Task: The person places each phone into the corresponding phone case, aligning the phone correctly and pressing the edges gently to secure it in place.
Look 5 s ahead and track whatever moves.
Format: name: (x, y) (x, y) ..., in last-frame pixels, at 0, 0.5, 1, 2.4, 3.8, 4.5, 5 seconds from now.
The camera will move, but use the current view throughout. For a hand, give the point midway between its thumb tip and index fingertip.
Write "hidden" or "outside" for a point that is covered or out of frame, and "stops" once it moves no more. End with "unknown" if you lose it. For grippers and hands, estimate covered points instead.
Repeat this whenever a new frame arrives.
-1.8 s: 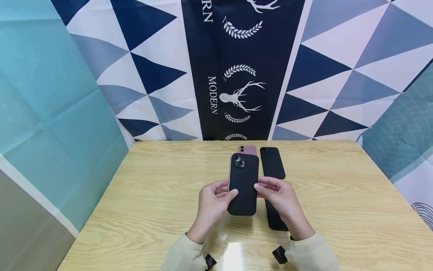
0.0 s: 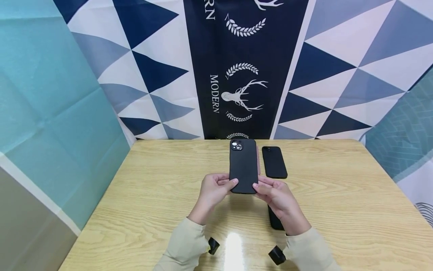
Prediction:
phone in a black case: (244, 166) (240, 165) (242, 167) (235, 170) (236, 184) (238, 192) (242, 194)
left hand: (243, 179) (241, 177) (241, 179) (234, 163) (234, 165) (240, 171) (242, 173)
right hand: (262, 181) (257, 176) (255, 166) (250, 163) (246, 170) (253, 162) (254, 164)

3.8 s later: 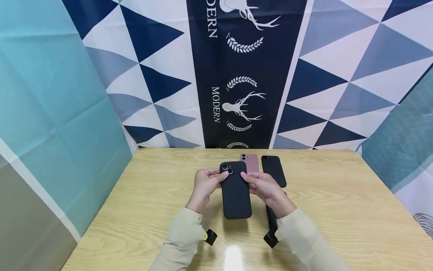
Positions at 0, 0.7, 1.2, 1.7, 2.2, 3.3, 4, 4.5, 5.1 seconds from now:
phone in a black case: (235, 190) (238, 197) (241, 199) (237, 196) (235, 199) (236, 194) (242, 191) (250, 203) (251, 208)
left hand: (234, 171) (239, 177) (242, 179) (238, 174) (236, 171) (231, 170) (242, 189) (249, 202) (249, 208)
right hand: (245, 176) (252, 169) (253, 171) (252, 170) (250, 172) (251, 188) (257, 186) (266, 201) (265, 208)

